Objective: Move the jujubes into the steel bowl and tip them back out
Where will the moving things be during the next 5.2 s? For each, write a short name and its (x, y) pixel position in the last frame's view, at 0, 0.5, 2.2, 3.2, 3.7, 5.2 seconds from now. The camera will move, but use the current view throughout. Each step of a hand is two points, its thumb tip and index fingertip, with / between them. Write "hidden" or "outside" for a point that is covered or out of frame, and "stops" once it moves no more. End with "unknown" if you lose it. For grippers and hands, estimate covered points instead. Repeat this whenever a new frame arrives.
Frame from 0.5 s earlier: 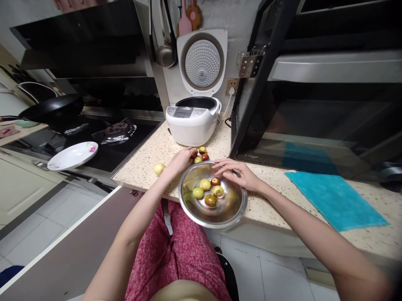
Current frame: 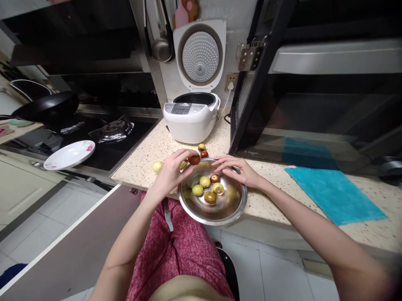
round dark red jujube: (194, 160) (201, 198) (202, 202) stops
yellow jujube with brown patch: (202, 147) (202, 147) (202, 147) (211, 188) stops
yellow-green jujube: (197, 157) (197, 157) (197, 157) (197, 157) (197, 157) (222, 197)
left hand: (197, 166)/(199, 157) (201, 201)/(207, 198) (202, 151)/(209, 149) (206, 192)/(218, 191) (201, 181)/(212, 177) (221, 203)/(230, 196)

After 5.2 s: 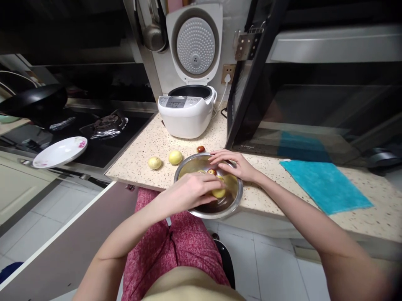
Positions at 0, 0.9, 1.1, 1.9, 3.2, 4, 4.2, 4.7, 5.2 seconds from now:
steel bowl: (209, 186) (208, 187) (208, 186) (208, 186) (211, 188) (230, 186) (229, 186) (224, 186) (221, 187)
small dark red jujube: (201, 149) (201, 149) (201, 149) (197, 143) (204, 173) (210, 171) stops
small yellow-green jujube: hidden hidden hidden hidden hidden hidden (200, 161) (200, 175) (212, 183)
left hand: (218, 197)/(226, 189) (220, 194)/(223, 190) (200, 154)/(205, 152) (201, 149)/(202, 148) (209, 177)/(214, 174) (193, 170)/(200, 157) (196, 168)/(205, 160) (195, 179)/(203, 167) (208, 187)/(215, 177)
right hand: (218, 165)/(212, 167) (218, 166)/(212, 168) (218, 166)/(212, 168) (217, 166)/(211, 168) (220, 162)/(215, 164) (225, 159)/(221, 160) (225, 159)/(221, 160) (222, 158)/(218, 160) (223, 159)/(217, 161)

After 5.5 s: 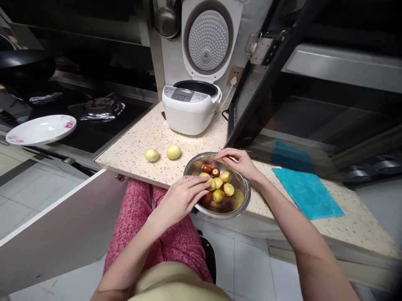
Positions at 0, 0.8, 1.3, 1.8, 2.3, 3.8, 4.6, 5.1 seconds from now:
steel bowl: (217, 186) (217, 185) (218, 184) (218, 187) (190, 186) (176, 176) (178, 175) (174, 176)
large yellow-green fruit: (173, 152) (173, 152) (173, 152) (173, 152) (173, 152) (176, 163) (179, 163) (181, 160)
large pale yellow fruit: (151, 155) (151, 155) (151, 155) (151, 155) (151, 155) (151, 155) (139, 155) (129, 155)
small yellow-green jujube: (211, 184) (188, 177) (175, 172) stops
left hand: (207, 192)/(214, 183) (221, 207)/(220, 184) (220, 234)/(223, 209) (209, 216)/(216, 213) (168, 217)/(179, 212) (155, 204)/(169, 194) (153, 159)/(157, 147) (133, 160)/(121, 147)
right hand: (222, 158)/(216, 160) (222, 159)/(216, 161) (218, 160)/(214, 162) (199, 161)/(194, 157) (178, 148)/(178, 149) (174, 169)/(163, 160) (177, 168)/(165, 160) (167, 158)/(156, 154)

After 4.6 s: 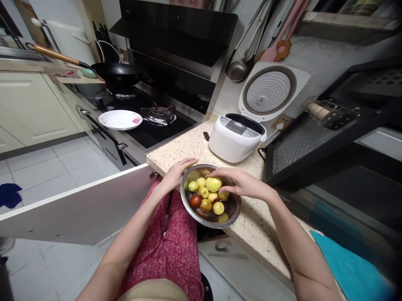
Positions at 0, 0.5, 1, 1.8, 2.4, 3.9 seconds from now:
steel bowl: (210, 196) (211, 197) (210, 195) (210, 195) (210, 195) (215, 182)
large yellow-green fruit: (214, 184) (233, 161) stops
large pale yellow fruit: (184, 164) (179, 162) (206, 192) (210, 197) (217, 196) (217, 196)
left hand: (192, 171)/(200, 163) (185, 168)/(179, 155) (208, 202)/(203, 175) (193, 200)/(201, 186) (191, 197)/(198, 179) (190, 159)/(194, 153)
right hand: (218, 190)/(208, 178) (218, 179)/(208, 172) (209, 200)/(197, 186) (215, 201)/(204, 196) (253, 199)/(245, 188) (238, 192)/(234, 197)

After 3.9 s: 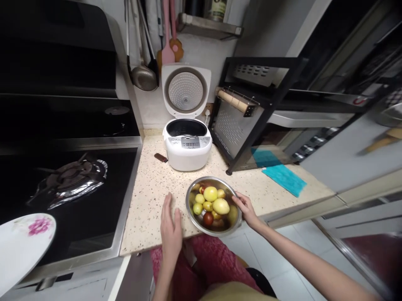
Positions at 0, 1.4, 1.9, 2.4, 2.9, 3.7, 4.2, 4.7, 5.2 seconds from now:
steel bowl: (214, 206) (243, 182) (245, 178) (246, 175) (252, 179) (272, 221) (203, 232) (184, 230) (195, 225)
round dark red jujube: (208, 219) (208, 219) (208, 219) (208, 219) (208, 219) (208, 219) (208, 219) (215, 210) (223, 201)
left hand: (176, 207)/(171, 194) (217, 179)/(206, 171) (228, 187)/(213, 172) (230, 192)/(215, 173) (232, 196)/(232, 182) (217, 210)/(211, 191) (180, 237)/(168, 212) (168, 244)/(159, 218) (182, 231)/(173, 213)
right hand: (231, 196)/(228, 199) (242, 165)/(249, 171) (241, 162)/(247, 168) (237, 160)/(244, 165) (245, 166)/(253, 170) (284, 202)/(286, 210) (230, 200)/(230, 208) (217, 206)/(208, 199) (225, 205)/(220, 199)

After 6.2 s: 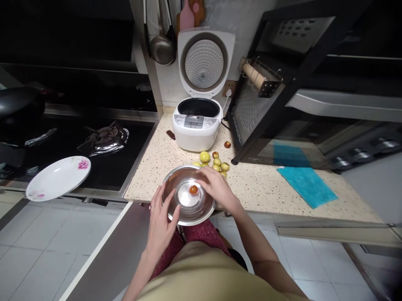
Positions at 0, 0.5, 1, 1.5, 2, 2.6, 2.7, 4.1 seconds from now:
red jujube with yellow tip: (227, 144) (223, 146) (218, 149) (206, 171) (190, 199) stops
green-brown jujube: (224, 175) (224, 175) (224, 175) (224, 175) (225, 177) (227, 180) (227, 183) (201, 198)
left hand: (177, 205)/(177, 189) (179, 208)/(180, 192) (179, 207)/(180, 190) (180, 207)/(179, 189) (179, 207)/(179, 189) (180, 207)/(181, 190) (180, 208)/(181, 190) (182, 198)/(180, 180)
right hand: (198, 179)/(195, 174) (227, 144)/(223, 142) (220, 153)/(215, 149) (189, 201)/(182, 205) (221, 178)/(213, 174) (230, 186)/(224, 176) (228, 187)/(223, 179) (203, 197)/(198, 193)

